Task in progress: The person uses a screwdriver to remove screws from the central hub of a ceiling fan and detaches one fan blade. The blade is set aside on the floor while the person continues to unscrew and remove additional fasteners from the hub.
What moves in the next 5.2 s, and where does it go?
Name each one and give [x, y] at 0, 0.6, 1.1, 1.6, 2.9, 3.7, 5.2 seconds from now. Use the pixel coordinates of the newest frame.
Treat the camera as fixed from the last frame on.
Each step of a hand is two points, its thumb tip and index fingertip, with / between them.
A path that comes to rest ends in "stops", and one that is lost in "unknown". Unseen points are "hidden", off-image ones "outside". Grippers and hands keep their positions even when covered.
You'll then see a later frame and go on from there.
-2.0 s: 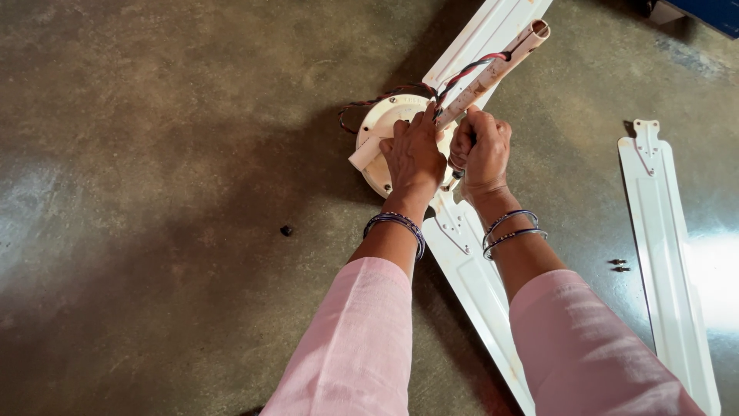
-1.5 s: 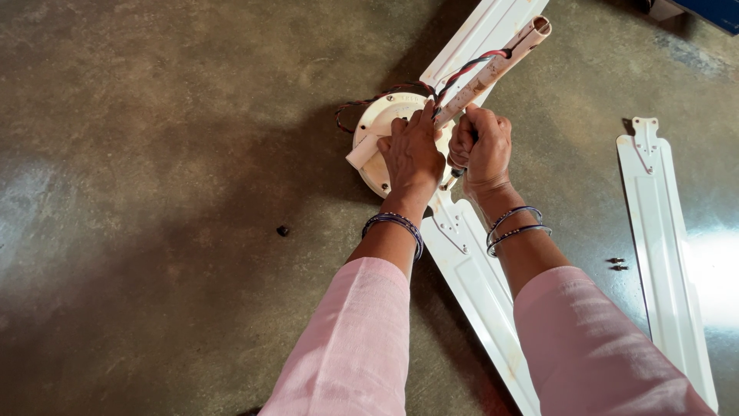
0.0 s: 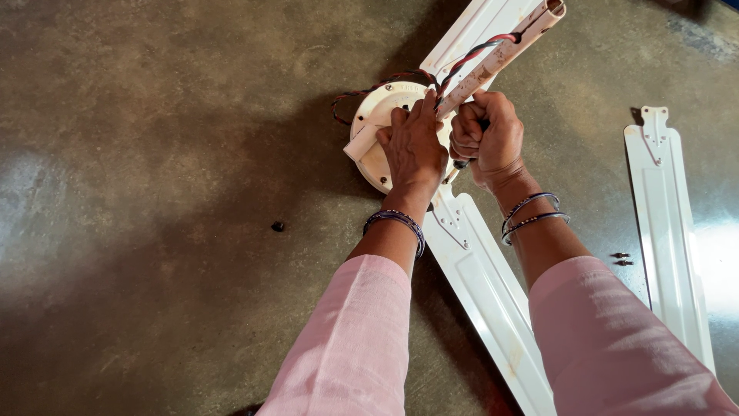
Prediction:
black-handled screwdriver: [462, 162] [460, 159] [476, 163] [467, 161] [475, 164] [480, 162] [474, 160]
left hand: [433, 139]/[430, 93] [433, 144]/[436, 110] [424, 138]/[436, 110] [429, 135]/[438, 119] stops
right hand: [483, 89]/[487, 133] [471, 95]/[475, 133] [477, 124]/[502, 129] [456, 148]/[470, 125] [463, 151]/[479, 123] [477, 142]/[492, 115] [466, 146]/[478, 115]

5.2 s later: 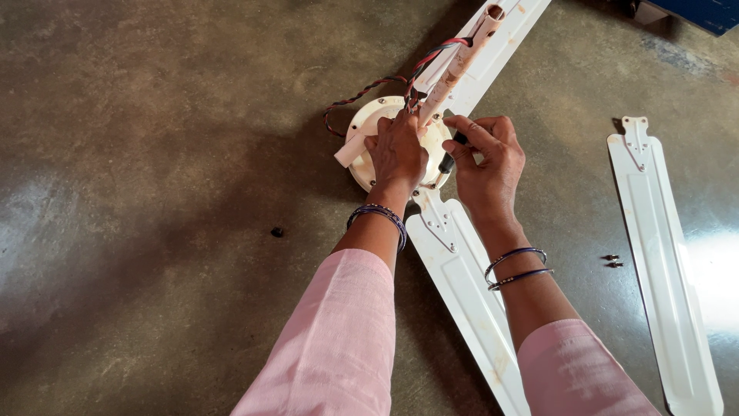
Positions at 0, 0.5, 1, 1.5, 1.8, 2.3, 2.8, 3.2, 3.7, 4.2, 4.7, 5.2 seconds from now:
left hand: [416, 145]/[422, 125] [415, 145]/[419, 125] [404, 171]/[411, 154] [398, 192]/[394, 157] [392, 188]/[393, 155] stops
right hand: [443, 146]/[450, 117] [458, 149]/[453, 122] [456, 143]/[466, 116] [463, 147]/[468, 121] [469, 147]/[474, 121] [467, 142]/[476, 117] [463, 151]/[471, 124] [469, 152]/[473, 125] [464, 155]/[466, 129] [454, 152]/[466, 130] [467, 153]/[467, 129] [452, 146]/[465, 119]

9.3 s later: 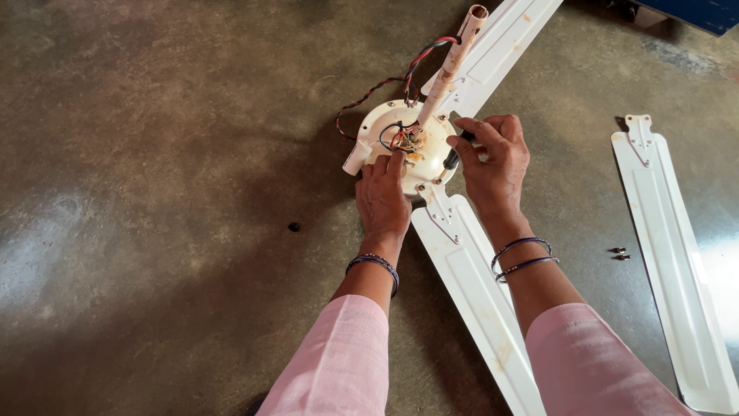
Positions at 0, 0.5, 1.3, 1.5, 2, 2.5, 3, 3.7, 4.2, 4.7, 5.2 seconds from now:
right hand: [448, 141]/[457, 121] [464, 142]/[460, 118] [451, 141]/[458, 119] [457, 141]/[462, 118] [446, 140]/[457, 116] [468, 141]/[463, 121] [449, 140]/[459, 118] [466, 140]/[462, 115] [453, 142]/[458, 122] [462, 143]/[453, 118] [454, 141]/[461, 126]

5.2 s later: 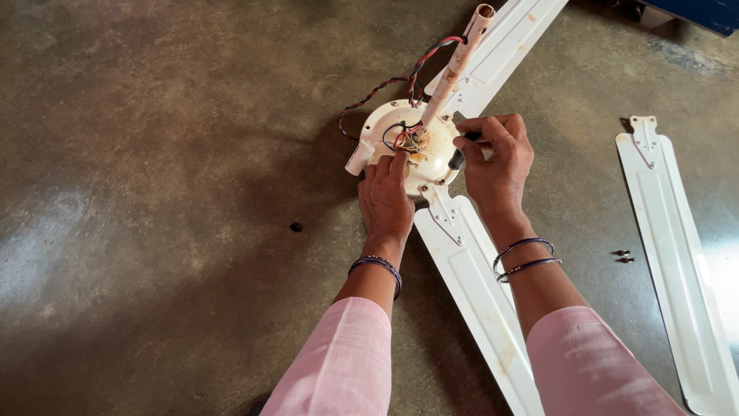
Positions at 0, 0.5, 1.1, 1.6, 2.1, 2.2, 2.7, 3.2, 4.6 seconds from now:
right hand: [456, 142]/[463, 127] [468, 141]/[469, 112] [467, 141]/[472, 118] [445, 146]/[457, 123] [457, 141]/[467, 118] [460, 142]/[465, 119] [441, 145]/[454, 120] [474, 141]/[472, 119] [454, 142]/[464, 126]

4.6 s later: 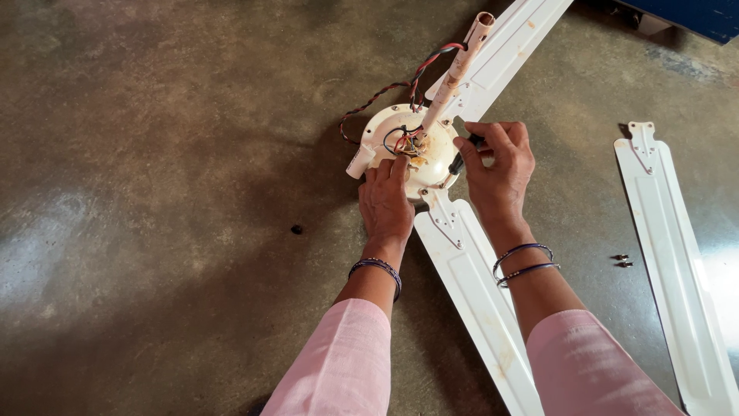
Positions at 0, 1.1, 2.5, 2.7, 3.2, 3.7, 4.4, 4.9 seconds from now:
black-handled screwdriver: [460, 161] [465, 160] [360, 213] [360, 218] [328, 215] stops
left hand: [398, 187]/[405, 159] [395, 186]/[403, 156] [332, 192]/[338, 166] [336, 206]/[342, 184] [385, 176]/[395, 157] [447, 181]/[454, 177] [456, 154]/[450, 151] [447, 174]/[448, 173]
right hand: [457, 144]/[467, 128] [488, 152]/[464, 125] [369, 198]/[363, 200] [365, 211]/[356, 208] [443, 179]/[440, 173] [458, 203]/[468, 187] [463, 202]/[464, 191] [463, 203]/[463, 192]

